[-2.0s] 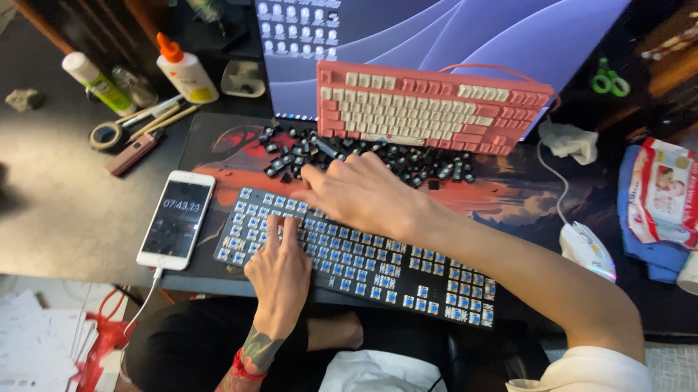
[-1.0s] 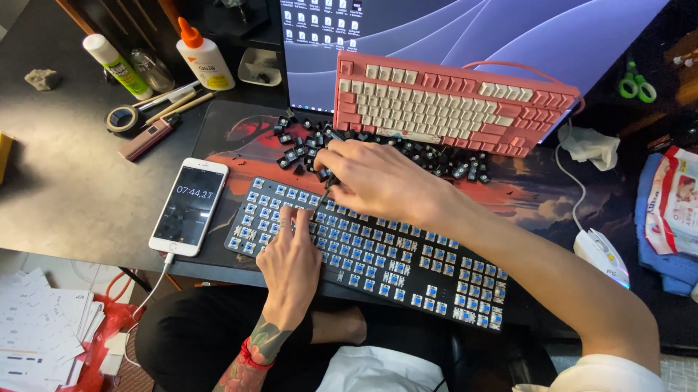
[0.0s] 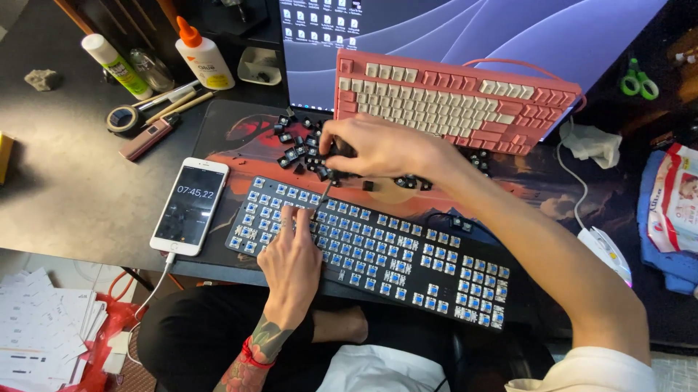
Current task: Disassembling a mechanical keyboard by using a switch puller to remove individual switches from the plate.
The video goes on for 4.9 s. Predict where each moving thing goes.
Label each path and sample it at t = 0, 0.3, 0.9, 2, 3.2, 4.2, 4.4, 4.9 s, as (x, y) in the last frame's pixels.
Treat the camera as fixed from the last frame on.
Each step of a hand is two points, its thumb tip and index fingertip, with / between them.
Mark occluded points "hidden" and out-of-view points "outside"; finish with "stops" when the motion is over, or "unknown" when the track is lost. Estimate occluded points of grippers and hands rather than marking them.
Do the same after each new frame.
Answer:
black-handled screwdriver: (333, 174) (333, 191) (333, 180) (336, 181) (422, 214) (520, 261) (524, 269) (516, 256)
white smartphone: (190, 206) (190, 206) (190, 206) (190, 206) (190, 206) (192, 201) (177, 199) (169, 206)
thin metal tweezers: hidden hidden hidden hidden hidden (160, 194) (144, 194) hidden
left hand: (299, 249)/(309, 218) (296, 248)/(308, 217) (297, 249)/(308, 217) (299, 246)/(309, 217) (219, 176)/(219, 165) (212, 211)/(155, 223) (196, 209)/(138, 224) (253, 231)/(250, 219)
right hand: (328, 162)/(333, 156) (336, 180)/(344, 178) (334, 180)/(326, 156) (340, 177)/(328, 161) (433, 218)/(428, 208) (548, 276)/(533, 271) (549, 282)/(536, 275) (538, 266)/(526, 262)

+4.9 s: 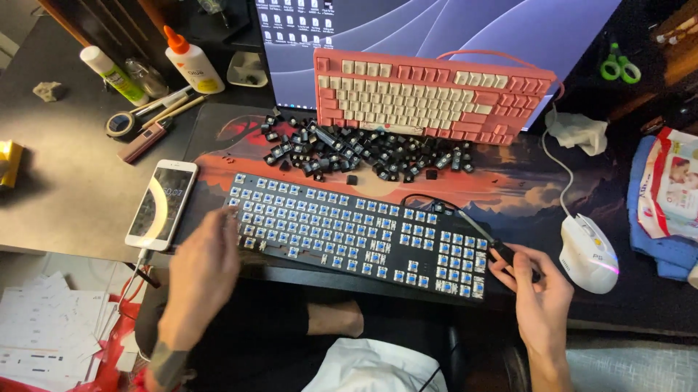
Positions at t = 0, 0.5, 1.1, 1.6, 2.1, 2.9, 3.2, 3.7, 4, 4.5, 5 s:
black-handled screwdriver: (496, 244) (478, 246) (444, 206) (436, 208) (388, 251) (318, 206) (309, 205) (295, 204) (294, 212) hidden hidden
thin metal tweezers: hidden hidden (320, 272) (309, 268) (326, 282) (291, 245) hidden hidden hidden hidden hidden
left hand: (235, 224)/(235, 214) (327, 291)/(327, 280) (339, 275)/(317, 259) (329, 273)/(315, 254) (325, 290)/(322, 278) (291, 247)/(289, 244) (292, 242)/(289, 239) (287, 251)/(294, 235) (289, 252)/(294, 236) (289, 258)/(294, 236) (293, 260)/(296, 238)
right hand: (517, 253)/(507, 250) (486, 256)/(487, 244) (458, 207)/(455, 202) (447, 208)/(447, 200) (390, 252)/(396, 247) (315, 197)/(323, 195) (302, 201)/(313, 198) (293, 213)/(298, 204) (296, 218)/(294, 213) (309, 209)/(299, 206) (294, 213)/(290, 196)

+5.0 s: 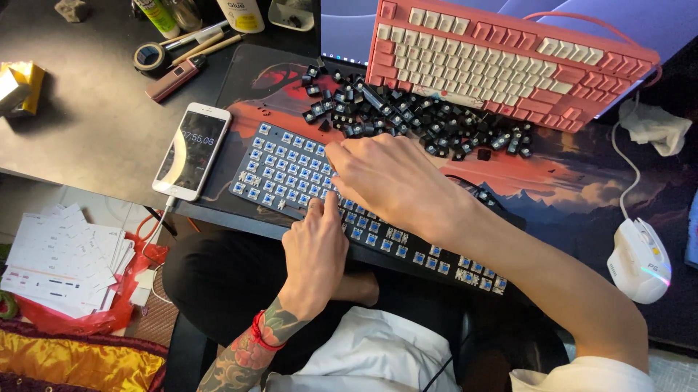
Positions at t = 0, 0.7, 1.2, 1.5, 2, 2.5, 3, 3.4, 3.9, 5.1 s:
right hand: (343, 180)/(340, 161) (344, 174)/(343, 161) (353, 175)/(350, 168) (356, 183)/(344, 168) (352, 172)/(347, 158) (356, 177)/(343, 157) (337, 186)/(360, 171) (355, 177)/(344, 157) (363, 177)/(348, 158) (338, 199)/(347, 159)

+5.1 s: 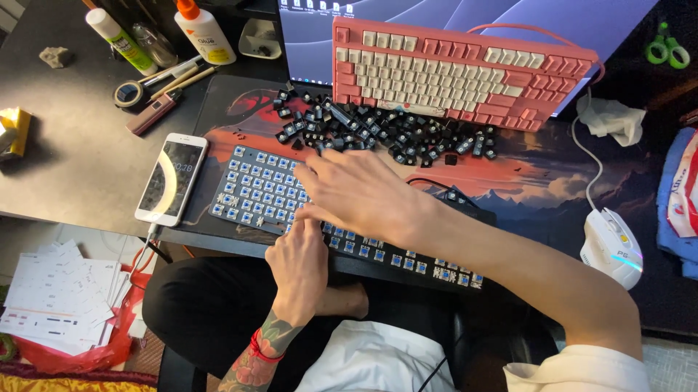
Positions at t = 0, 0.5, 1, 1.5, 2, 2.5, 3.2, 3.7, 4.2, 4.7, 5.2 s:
black-handled screwdriver: hidden hidden hidden hidden (363, 167) (444, 206) (513, 206) (509, 206) (438, 233) (390, 235) (383, 237)
thin metal tweezers: hidden hidden hidden hidden hidden hidden hidden hidden (334, 273) (344, 260) (345, 259)
left hand: (301, 237)/(309, 222) (303, 236)/(309, 212) (305, 236)/(310, 208) (304, 239)/(311, 210) (298, 232)/(299, 217) (217, 149)/(213, 129) (221, 152)/(215, 155) (315, 251)/(327, 220) (338, 283)/(334, 276) (344, 274)/(341, 269) (344, 273)/(339, 274)
right hand: (302, 212)/(309, 174) (320, 189)/(307, 165) (306, 201)/(305, 172) (305, 176)/(311, 162) (355, 160)/(354, 155) (458, 193)/(451, 192) (534, 197)/(528, 194) (534, 191)/(519, 199) (450, 232)/(448, 225) (392, 236)/(392, 228) (390, 237)/(388, 228)

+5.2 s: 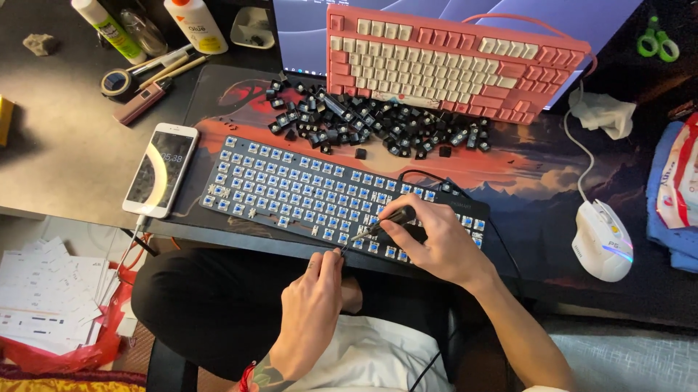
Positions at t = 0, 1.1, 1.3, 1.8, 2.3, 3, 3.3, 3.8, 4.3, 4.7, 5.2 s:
left hand: (339, 265)/(333, 266) (315, 291)/(333, 250) (316, 286)/(335, 248) (320, 281)/(334, 248) (320, 284)/(335, 250) (323, 278)/(334, 249) (326, 277)/(336, 249) (323, 276)/(335, 250) (325, 273)/(335, 252) stops
right hand: (385, 226)/(383, 218) (339, 240)/(366, 232) (382, 243)/(342, 243) (325, 244)/(357, 227) (387, 236)/(345, 216) (369, 223)/(368, 229) (335, 238)/(352, 211) (363, 239)/(339, 224) (335, 239)/(357, 219) (349, 244)/(365, 240) (367, 248)/(337, 226)

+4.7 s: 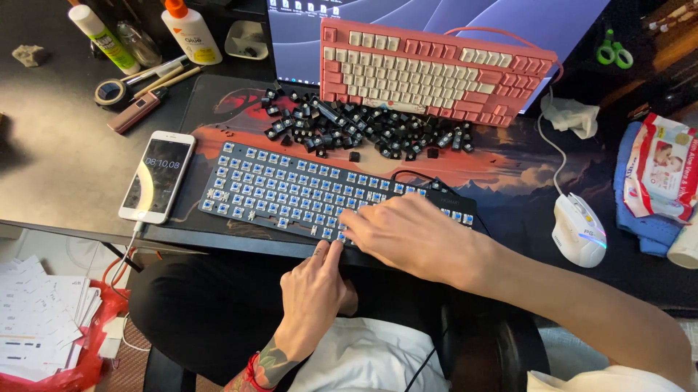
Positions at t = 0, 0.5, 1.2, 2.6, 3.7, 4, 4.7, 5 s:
black-handled screwdriver: hidden hidden hidden (362, 220) (358, 225) (358, 227) (363, 210) (463, 172)
left hand: (325, 268)/(334, 252) (326, 266)/(335, 250) (326, 263)/(336, 252) (329, 267)/(336, 247) (329, 264)/(336, 253) (325, 264)/(334, 259) (317, 253)/(322, 248) (219, 147)/(222, 146)
right hand: (351, 236)/(365, 232) (368, 239)/(340, 220) (367, 242)/(346, 222) (379, 220)/(363, 221) (368, 231)/(347, 211) (369, 232)/(348, 209) (374, 222)/(365, 202) (479, 179)/(474, 166)

